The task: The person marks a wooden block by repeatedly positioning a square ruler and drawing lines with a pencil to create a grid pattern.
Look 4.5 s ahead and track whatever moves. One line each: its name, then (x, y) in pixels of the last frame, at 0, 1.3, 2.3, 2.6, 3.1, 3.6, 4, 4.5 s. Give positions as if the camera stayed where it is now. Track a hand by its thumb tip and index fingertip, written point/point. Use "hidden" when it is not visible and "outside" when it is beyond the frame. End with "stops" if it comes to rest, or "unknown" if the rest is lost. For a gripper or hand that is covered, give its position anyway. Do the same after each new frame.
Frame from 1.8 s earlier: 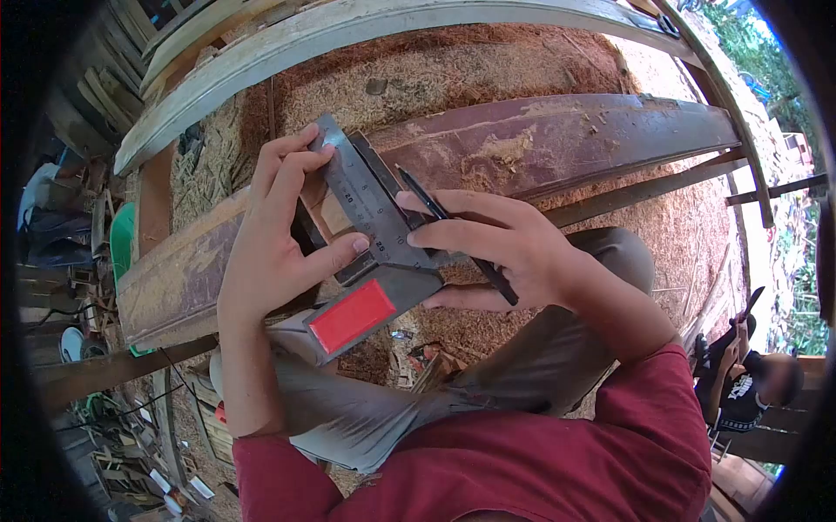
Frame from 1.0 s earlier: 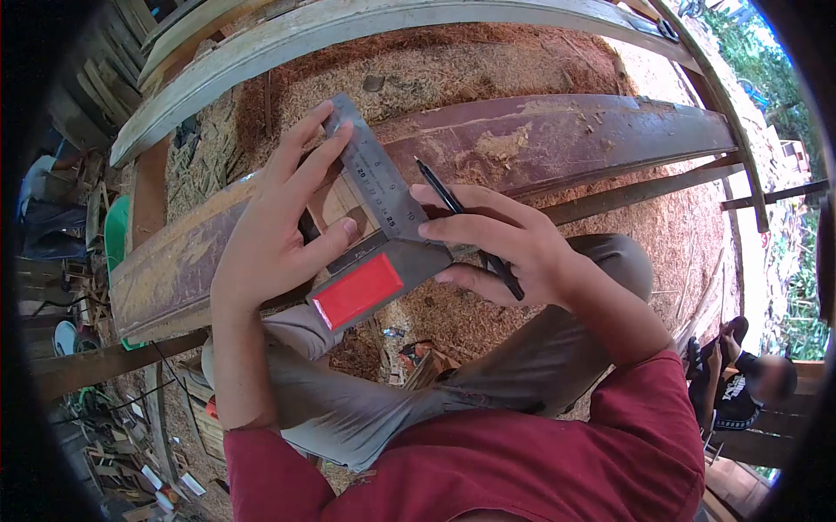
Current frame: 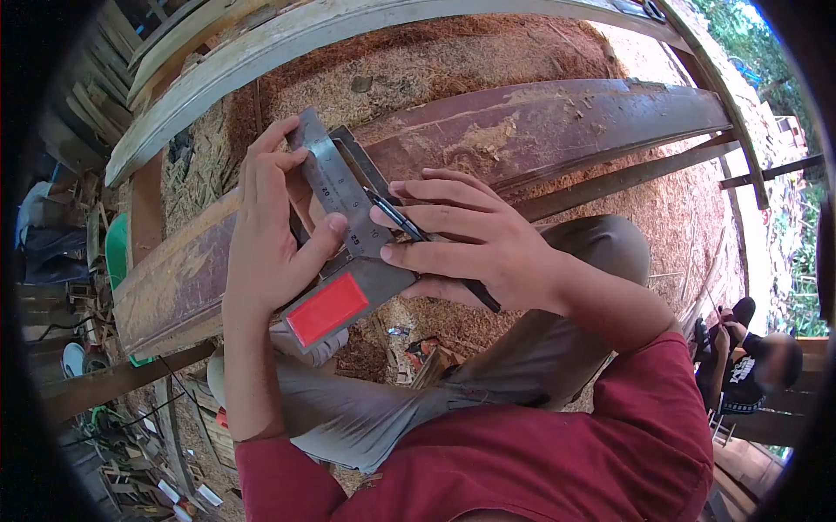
steel try square with red handle: (363, 239) (357, 244) (356, 246) (357, 245) (354, 240) (353, 240) (347, 230) (337, 216)
black pencil: (434, 249) (443, 235) (452, 222) (453, 221) (451, 220) (465, 181) (429, 161) (418, 149)
left hand: (337, 216)/(302, 153) (331, 223)/(300, 132) (344, 237)/(303, 130) (351, 238)/(301, 128) (344, 239)/(303, 128) (342, 242)/(307, 129) (356, 247)/(304, 132) (350, 243)/(310, 129)
right hand: (413, 291)/(384, 260) (411, 298)/(399, 241) (406, 307)/(400, 208) (407, 306)/(403, 207) (410, 301)/(400, 206) (420, 251)/(414, 165) (401, 239)/(380, 147) (408, 236)/(371, 137)

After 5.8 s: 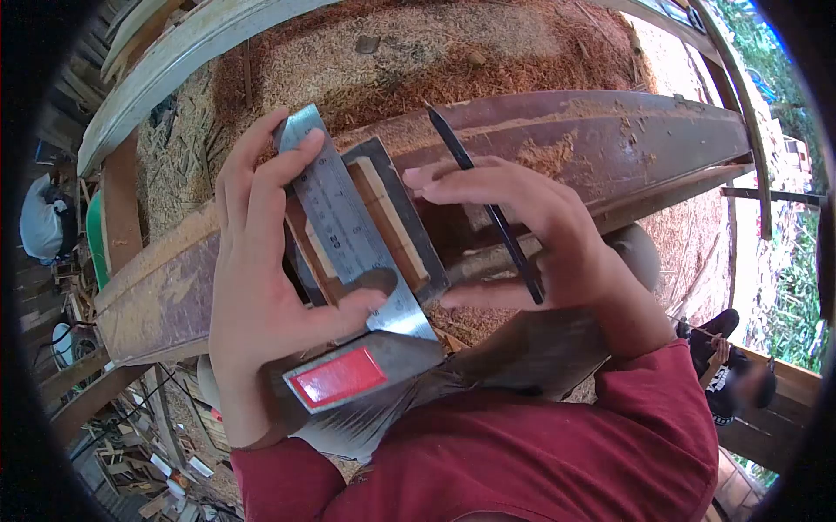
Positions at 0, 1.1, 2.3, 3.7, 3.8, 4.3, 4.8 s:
steel try square with red handle: (376, 277) (382, 286) (382, 295) (382, 294) (380, 288) (381, 293) (379, 297)
black pencil: (485, 202) (486, 215) (482, 224) (472, 217) (472, 217) (472, 217) (461, 252)
left hand: (383, 297)/(308, 137) (378, 295)/(307, 138) (366, 280)/(319, 140) stops
right hand: (450, 294)/(427, 190) (445, 317)/(426, 191) (453, 349)/(425, 199) (448, 350)/(418, 198) unknown

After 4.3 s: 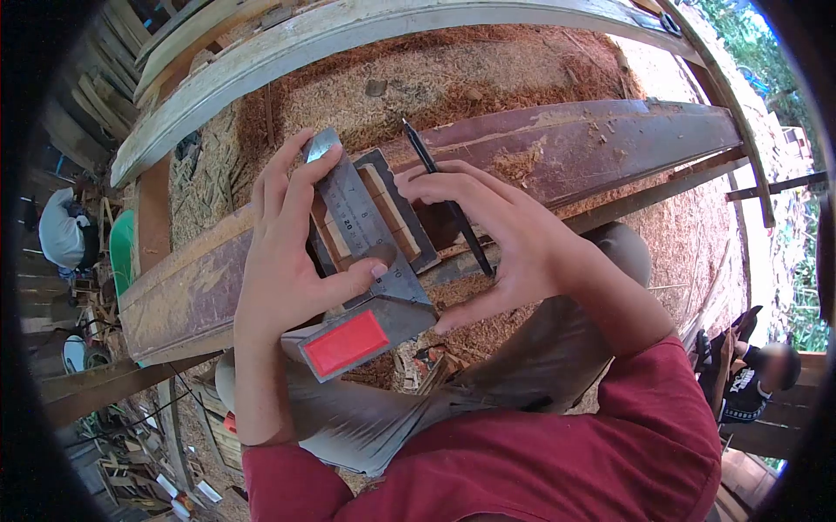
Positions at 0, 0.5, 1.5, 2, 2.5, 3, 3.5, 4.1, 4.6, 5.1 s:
black pencil: (449, 198) (443, 225) (465, 277) (450, 270) (441, 285) (441, 287) (439, 285) stops
left hand: (371, 264)/(335, 150) (374, 266)/(335, 152) (373, 262)/(332, 151) (372, 261)/(333, 152) (372, 261)/(335, 150) (373, 261)/(339, 150) (371, 261)/(338, 150) (370, 259)/(340, 149) (349, 212)/(334, 153) (348, 221)/(332, 196)
right hand: (441, 316)/(404, 186) (444, 332)/(398, 232) (457, 335)/(438, 299) (433, 325)/(434, 297) (431, 329)/(421, 298) stops

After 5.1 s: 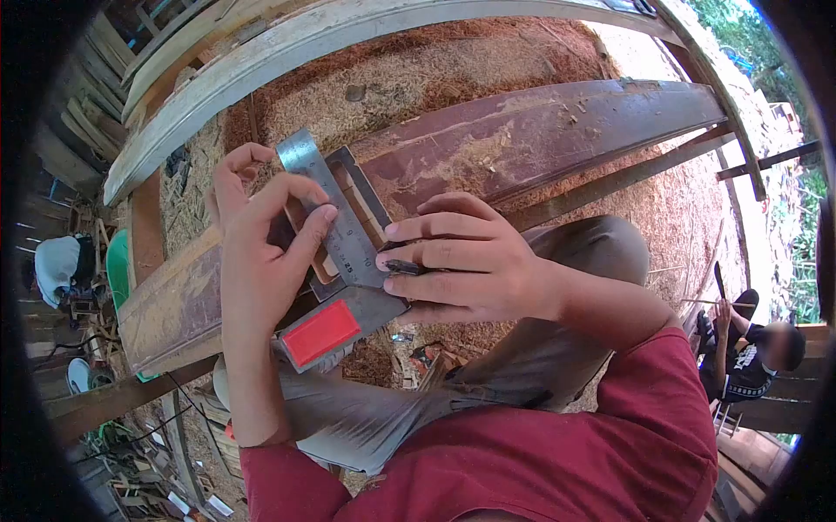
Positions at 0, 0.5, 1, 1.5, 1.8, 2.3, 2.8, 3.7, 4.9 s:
black pencil: (405, 268) (400, 263) (506, 185) (444, 30) (411, 108) (357, 111) (359, 153) (349, 177) (343, 180)
left hand: (320, 217)/(303, 194) (324, 233)/(327, 208) (319, 237)/(325, 208) (323, 233)/(327, 204) (322, 244)/(327, 200) (332, 271)/(319, 211) (332, 271)/(323, 220) (331, 272)/(329, 219) (331, 275)/(329, 217)
right hand: (404, 316)/(390, 289) (405, 316)/(390, 285) (531, 198)/(473, 167) (407, 28)/(386, 43) (379, 150)/(368, 159) (350, 181)/(357, 157) (371, 225)/(364, 206) (363, 250)/(369, 218) (368, 243)/(358, 225)

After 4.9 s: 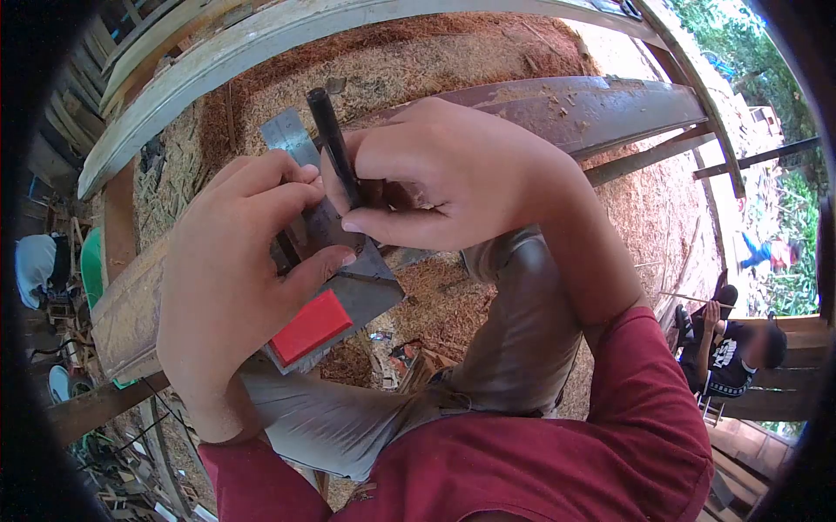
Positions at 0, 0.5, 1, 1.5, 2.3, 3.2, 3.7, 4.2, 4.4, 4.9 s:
black pencil: (337, 157) (334, 153) (330, 141) (336, 132) (319, 159) (315, 146) (318, 119) (316, 102) (319, 90) (311, 81)
right hand: (362, 226)/(352, 206) (354, 229)/(362, 199) (354, 214)/(338, 193) (351, 208)/(332, 184) (346, 224)/(356, 192) (337, 206)/(331, 182) (331, 180)/(332, 161) (325, 164)/(321, 145) (317, 153)/(319, 132) (311, 137)/(316, 122)

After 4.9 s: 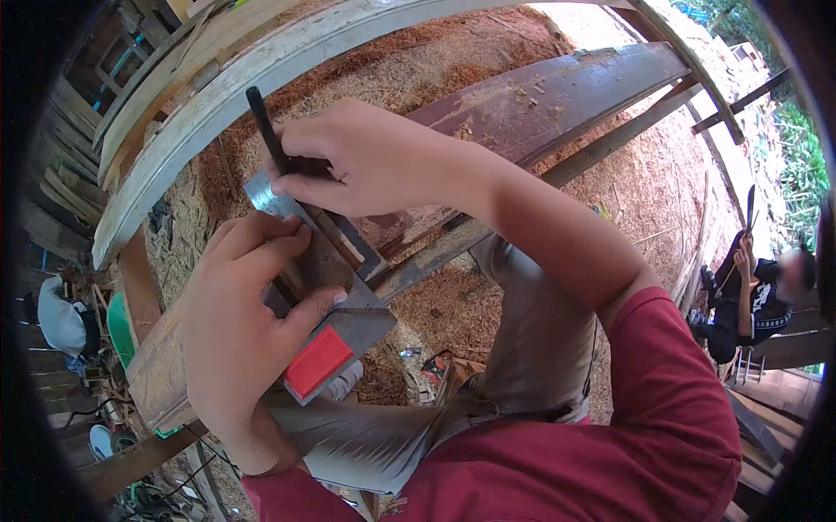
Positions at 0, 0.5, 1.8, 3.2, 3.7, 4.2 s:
black pencil: (272, 141) (260, 138) (278, 205) (280, 147) (345, 110) (441, 245)
left hand: (323, 303)/(297, 239) (323, 302)/(297, 235) (325, 300)/(296, 254) (320, 295)/(298, 238) (269, 267)/(294, 235) (260, 263)/(290, 233)
right hand: (284, 192)/(286, 176) (271, 188)/(280, 170) (313, 260)/(325, 231) (285, 198)/(286, 178) (308, 153)/(301, 148) (393, 254)/(373, 240)

